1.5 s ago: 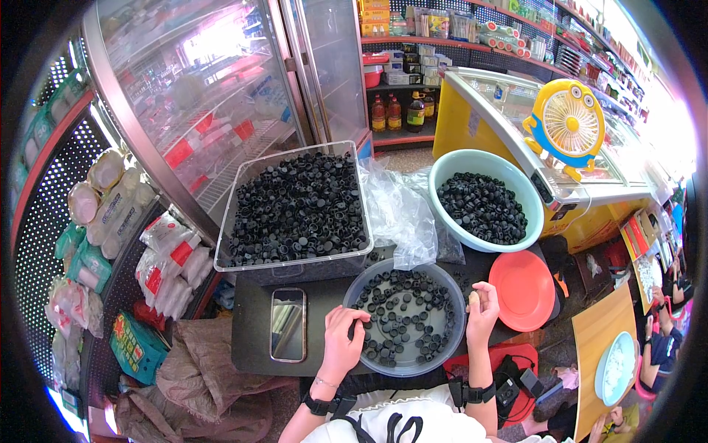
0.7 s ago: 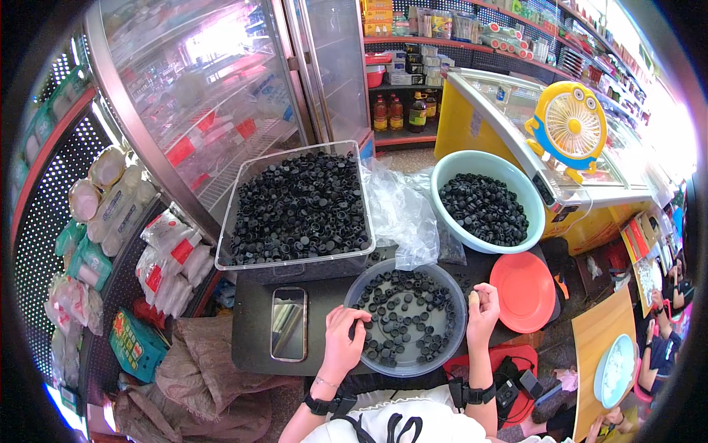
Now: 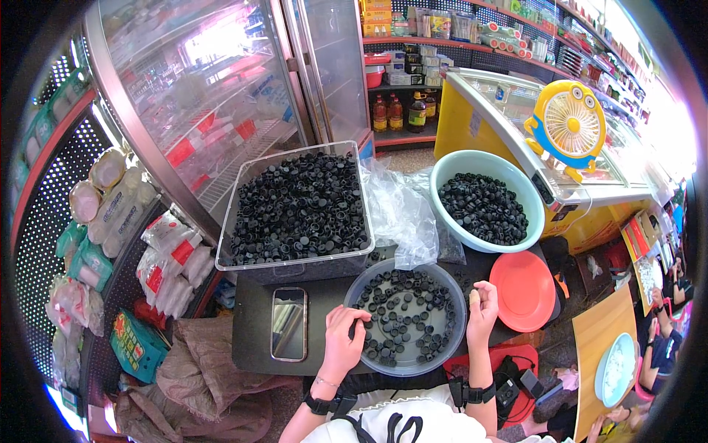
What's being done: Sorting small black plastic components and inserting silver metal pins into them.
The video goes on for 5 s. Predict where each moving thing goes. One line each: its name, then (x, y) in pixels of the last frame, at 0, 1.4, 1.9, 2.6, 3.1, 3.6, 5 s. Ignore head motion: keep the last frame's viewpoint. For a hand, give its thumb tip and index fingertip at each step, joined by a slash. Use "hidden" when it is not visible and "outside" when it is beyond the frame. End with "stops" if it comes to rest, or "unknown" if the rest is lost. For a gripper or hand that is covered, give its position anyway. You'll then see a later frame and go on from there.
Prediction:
right hand: (472, 292)/(474, 286) (469, 293)/(474, 285) (469, 292)/(475, 284) (468, 291)/(475, 284) (469, 291)/(474, 285) (468, 290)/(473, 285) (455, 301)/(467, 289)

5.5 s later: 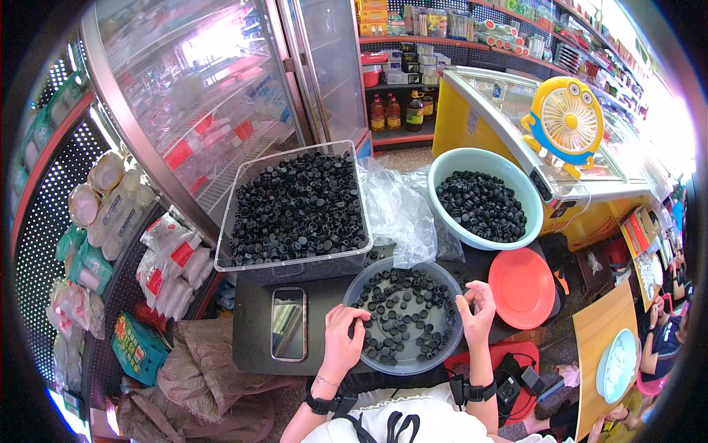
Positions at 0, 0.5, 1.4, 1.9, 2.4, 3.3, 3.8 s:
right hand: (455, 298)/(467, 285) (455, 297)/(466, 286) (455, 295)/(460, 293) (445, 291)/(447, 286) (443, 320)/(455, 298) stops

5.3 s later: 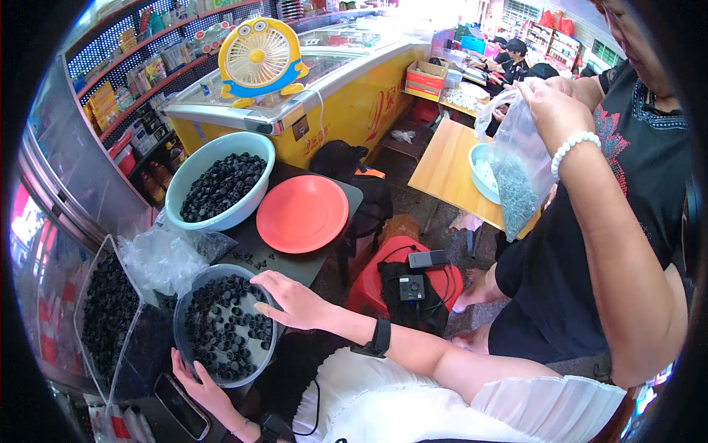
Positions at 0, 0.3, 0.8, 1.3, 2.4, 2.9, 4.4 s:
left hand: (193, 361)/(176, 350) (193, 361)/(178, 350) (194, 362)/(181, 350) (194, 361)/(183, 349) (209, 355)/(219, 357) (208, 356)/(214, 352) (270, 356)/(253, 348)
right hand: (260, 308)/(256, 280) (259, 307)/(255, 280) (258, 309)/(254, 285) (260, 307)/(256, 282) (270, 297)/(265, 289) stops

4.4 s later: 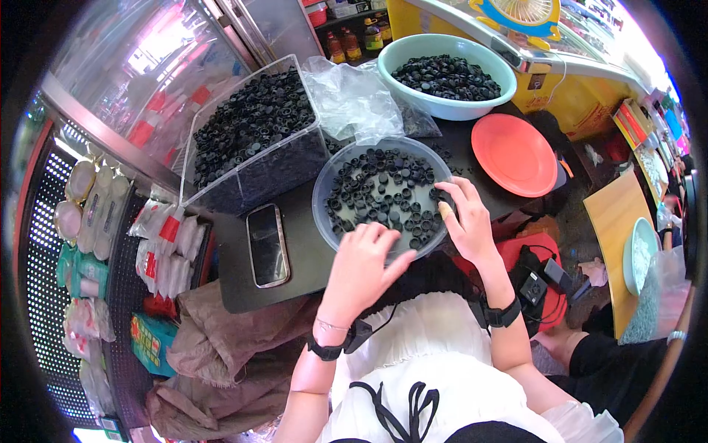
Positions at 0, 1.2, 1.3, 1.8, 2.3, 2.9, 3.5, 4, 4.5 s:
bunch of small black plastic caps: (378, 217) (357, 210) (353, 212) stops
left hand: (409, 257)/(395, 238) (367, 227)/(358, 195) (359, 227)/(353, 196) (351, 223)/(349, 194) (394, 242)/(400, 236) (458, 307)/(465, 300) (418, 298)/(419, 289) (415, 295)/(416, 287) (412, 287)/(413, 279)
right hand: (442, 206)/(441, 187) (439, 210)/(439, 189) (439, 209)/(438, 188) (429, 211)/(438, 178) (426, 208)/(438, 174) (431, 212)/(443, 179) stops

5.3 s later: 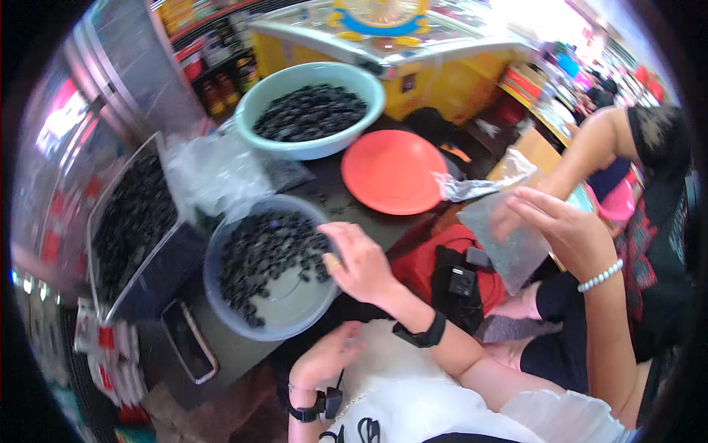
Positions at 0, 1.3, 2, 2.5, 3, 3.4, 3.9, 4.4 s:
left hand: (363, 344)/(359, 324) (226, 299)/(216, 277) (229, 292)/(220, 276) unknown
right hand: (329, 257)/(325, 227) (313, 261)/(301, 242) (319, 253)/(316, 245) (327, 241)/(321, 230) (333, 226)/(321, 213) (322, 211)/(313, 208) (370, 217)/(370, 207) (356, 244)/(354, 240)

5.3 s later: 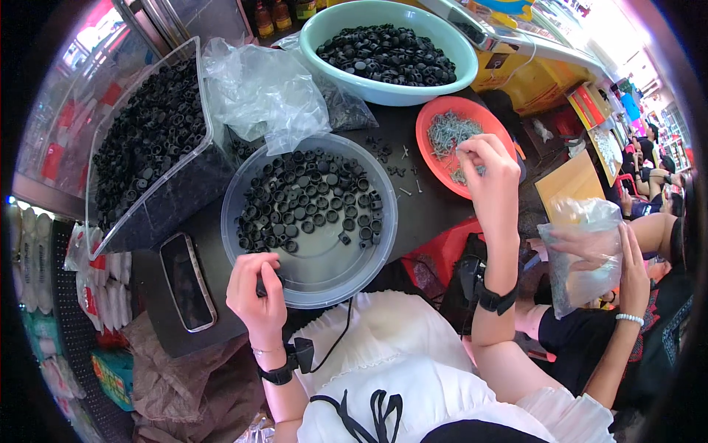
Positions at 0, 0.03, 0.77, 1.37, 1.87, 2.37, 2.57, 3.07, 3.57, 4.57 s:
silver metal pin: hidden hidden hidden (377, 170) (371, 168) (378, 153) (431, 134) hidden hidden hidden
few silver metal pins: (409, 189) (409, 189) (409, 189) (409, 189) (409, 189) (409, 189) (409, 189) (396, 202) (392, 205) (386, 187)
left hand: (265, 263)/(271, 256) (264, 262)/(271, 254) (239, 264)/(253, 257) (221, 265)/(240, 259) (217, 266)/(236, 258) unknown
right hand: (461, 155)/(464, 150) (463, 153)/(465, 149) (410, 148)/(409, 147) (433, 157)/(425, 143) (379, 171)/(376, 165) (389, 160)/(384, 147) (434, 141)/(432, 130) (401, 223)/(404, 190) (395, 215)/(393, 196) (394, 195)/(390, 183)

